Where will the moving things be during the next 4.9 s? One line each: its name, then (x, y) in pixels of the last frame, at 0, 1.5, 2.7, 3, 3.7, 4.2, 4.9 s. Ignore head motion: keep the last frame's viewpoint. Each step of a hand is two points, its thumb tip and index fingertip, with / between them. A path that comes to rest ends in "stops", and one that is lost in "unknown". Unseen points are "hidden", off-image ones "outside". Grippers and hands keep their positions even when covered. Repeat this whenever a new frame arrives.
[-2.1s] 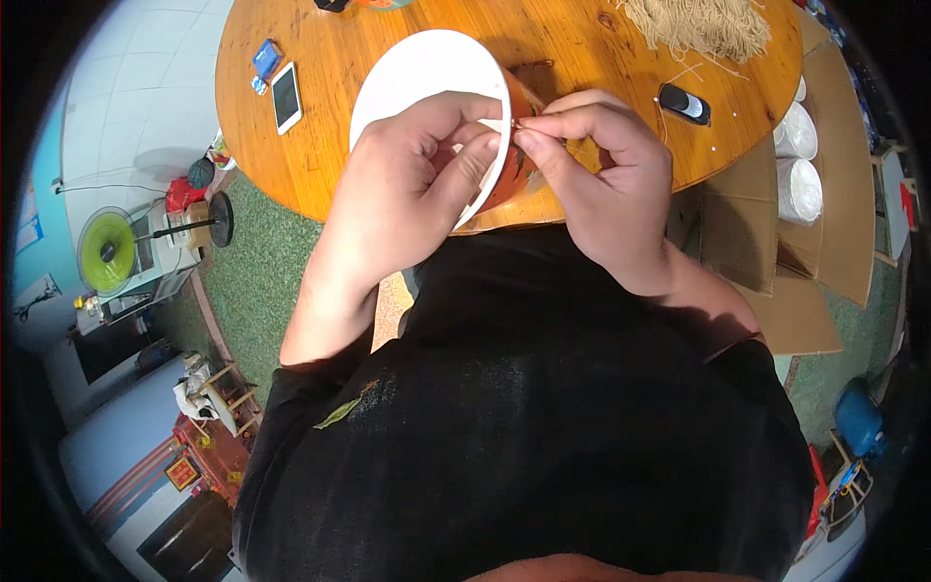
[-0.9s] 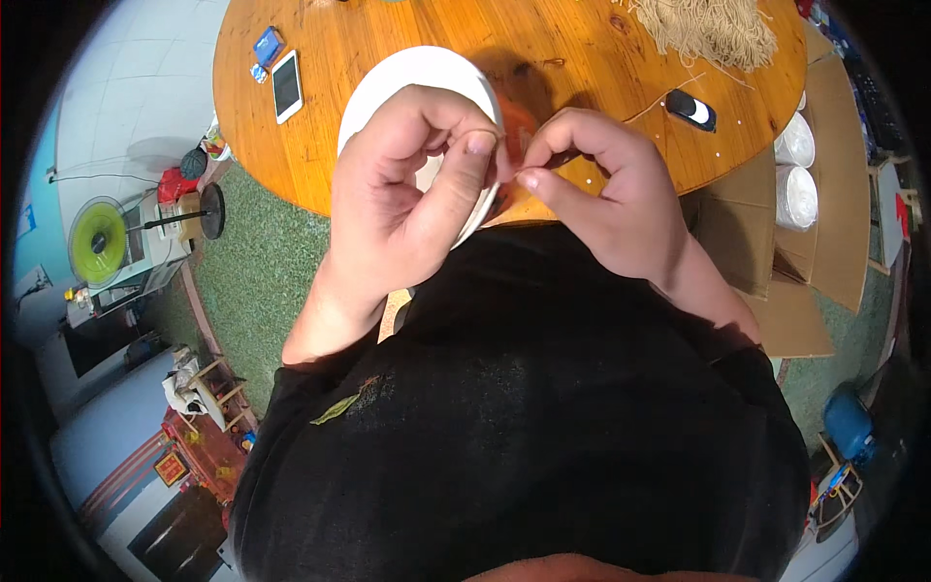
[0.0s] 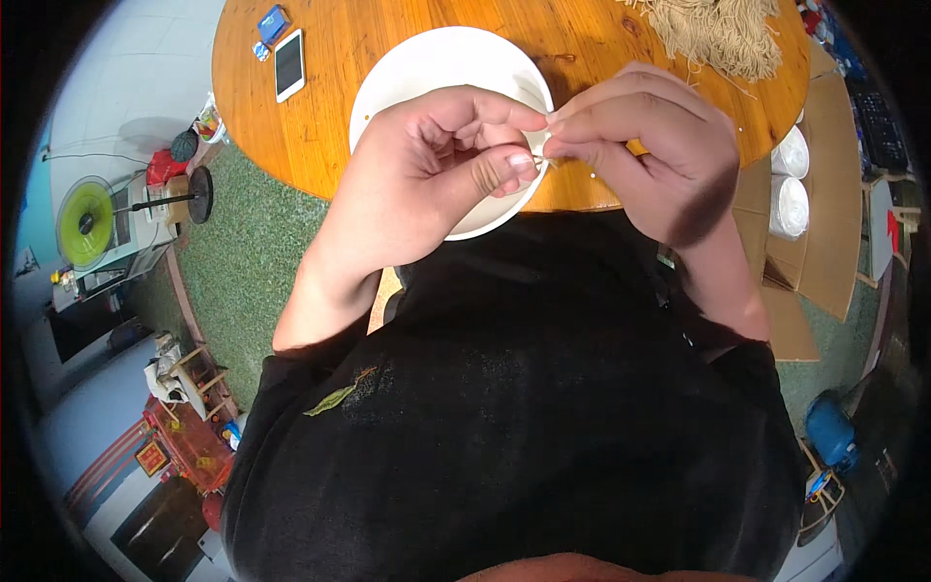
orange bucket with white interior: (451, 116) (447, 116) (457, 123) (465, 123) (490, 119) (497, 114) (485, 115)
piece of beige twine: (541, 157) (535, 112) (542, 128) (549, 131) (583, 148) (594, 170) (567, 169)
left hand: (526, 160)/(540, 123) (524, 125)/(528, 131) (528, 147)/(531, 143) (537, 146)/(537, 151) (568, 152)/(560, 149) (580, 188)/(583, 159) (541, 166)/(535, 159)
right hand: (561, 137)/(565, 124) (535, 164)/(554, 136) (550, 161)/(554, 147) (564, 164)/(562, 147) (599, 153)/(597, 150) (615, 160)/(587, 159) (569, 188)/(590, 145)

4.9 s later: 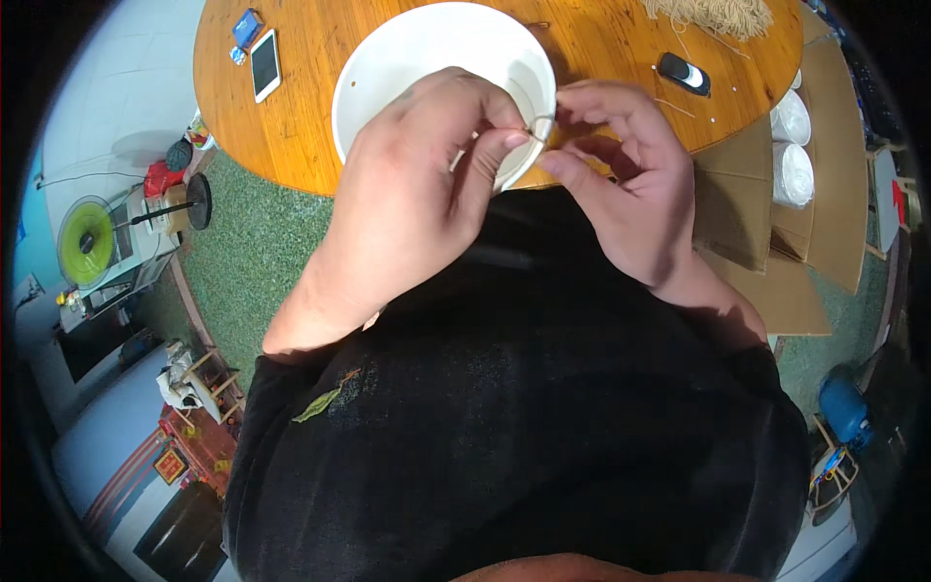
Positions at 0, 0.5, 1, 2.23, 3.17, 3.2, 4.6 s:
orange bucket with white interior: (444, 87) (431, 88) (427, 97) (382, 105) (410, 94) (408, 94) (408, 107)
piece of beige twine: (538, 135) (517, 136) (526, 148) (482, 83) (495, 111) (492, 111) (553, 113)
left hand: (509, 134)/(501, 127) (477, 137)/(469, 129) (438, 202)/(448, 190) (456, 142)/(458, 137) (471, 118)/(468, 77) (464, 112)/(460, 71) (502, 150)/(524, 66)
right hand: (544, 156)/(563, 107) (534, 160)/(542, 144) (561, 126)/(559, 120) (493, 161)/(505, 126) (503, 134)/(508, 125) (502, 133)/(507, 123) (538, 129)/(526, 134)

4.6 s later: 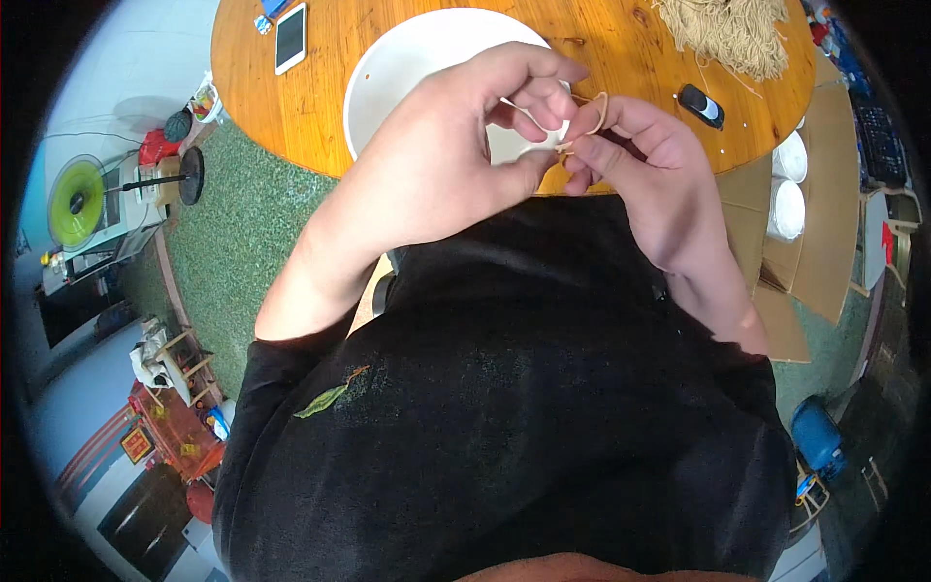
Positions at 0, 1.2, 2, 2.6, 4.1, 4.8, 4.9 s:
orange bucket with white interior: (457, 96) (453, 98) (451, 97) (456, 105) (459, 107) (457, 93) (474, 71)
piece of beige twine: (594, 125) (595, 137) (610, 133) (606, 163) (594, 151) stops
left hand: (541, 153)/(576, 77) (540, 153)/(565, 129) (541, 148)/(568, 124) (543, 146)/(565, 114) (512, 145)/(534, 134) (530, 187)/(532, 163) (518, 188)/(524, 168)
right hand: (578, 138)/(565, 141) (586, 152)/(576, 151) (578, 147)/(588, 133) (570, 164)/(582, 183) (579, 170)/(613, 169) (572, 174)/(582, 164) (577, 179)/(580, 168)

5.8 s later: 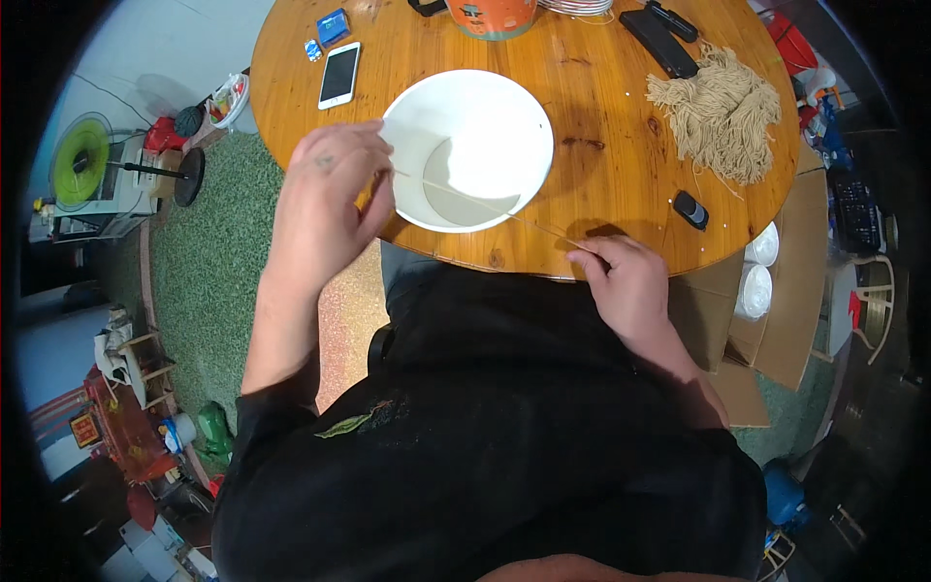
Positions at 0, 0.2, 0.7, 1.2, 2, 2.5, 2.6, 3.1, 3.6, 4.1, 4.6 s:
orange bucket with white interior: (465, 150) (438, 128) (433, 122) (439, 111) (440, 114) (448, 112) (442, 113) (449, 112) (454, 114) (457, 114) (446, 112)
piece of beige twine: (509, 215) (483, 202) (582, 142) (570, 130) (528, 150) (554, 137) (552, 131) (542, 129) (551, 137) (547, 137) (543, 126)
left hand: (383, 178)/(380, 167) (354, 138)/(355, 121) (480, 203)/(459, 160) (477, 211)/(464, 165) (508, 216)/(499, 212) (507, 191)/(499, 150) (497, 172)/(493, 131) (488, 171)/(501, 141) (495, 182)/(505, 166) (492, 183)/(504, 165) (472, 144)/(491, 126)
right hand: (583, 255)/(587, 239) (579, 254)/(580, 242) (644, 195)/(622, 176) (591, 164)/(573, 142) (522, 231)/(521, 208) (524, 186)/(528, 182) (517, 181)/(523, 176) (506, 180)/(513, 176) (519, 185)/(522, 181) (517, 184)/(522, 183) (509, 165)/(512, 162)

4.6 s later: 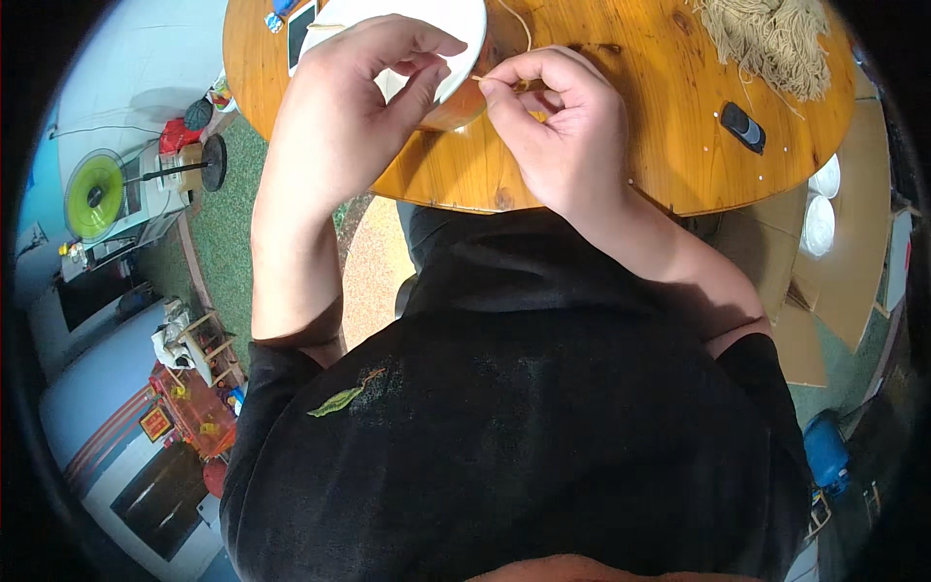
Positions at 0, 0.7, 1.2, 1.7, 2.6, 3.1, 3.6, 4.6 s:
orange bucket with white interior: (399, 44) (405, 42) (407, 35) (407, 39) (436, 42) (447, 42) (443, 50) (471, 41)
piece of beige twine: (524, 32) (523, 33) (536, 22) (527, 14) (503, 111) (521, 133) (505, 123) (527, 117)
left hand: (432, 73)/(450, 45) (456, 82)/(464, 62) (464, 74)/(466, 59) (441, 70)/(451, 32) (470, 108)/(476, 69) (491, 119)/(488, 94) (493, 119)/(486, 82) (504, 118)/(513, 93)
right hand: (491, 86)/(493, 83) (482, 94)/(496, 89) (485, 89)/(498, 80) (546, 49)/(556, 39) (518, 80)/(524, 67) (517, 102)/(517, 82) (514, 103)/(526, 88) (539, 114)/(536, 71)

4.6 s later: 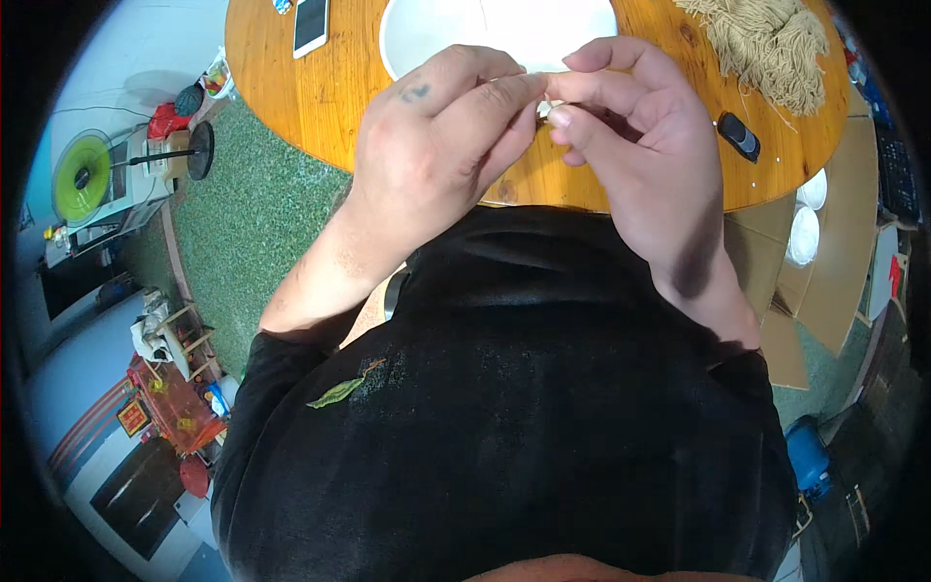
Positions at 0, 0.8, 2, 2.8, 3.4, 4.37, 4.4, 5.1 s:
orange bucket with white interior: (499, 32) (502, 43) (501, 48) (513, 50) (500, 56) (506, 37) (505, 38) (517, 41)
piece of beige twine: (548, 109) (534, 102) (540, 113) (551, 116) (539, 126) (583, 113) stops
left hand: (524, 109)/(538, 85) (516, 109)/(509, 100) (523, 102)/(518, 95) (532, 111)/(548, 99) (500, 80)/(508, 75) (572, 126)/(559, 117) (572, 126)/(559, 116) (532, 102)/(552, 72)
right hand: (560, 107)/(561, 66) (545, 123)/(559, 100) (548, 119)/(559, 116) (566, 124)/(577, 122) (560, 166)/(576, 158) (579, 136)/(592, 111) (577, 136)/(589, 113) (597, 125)/(612, 117)

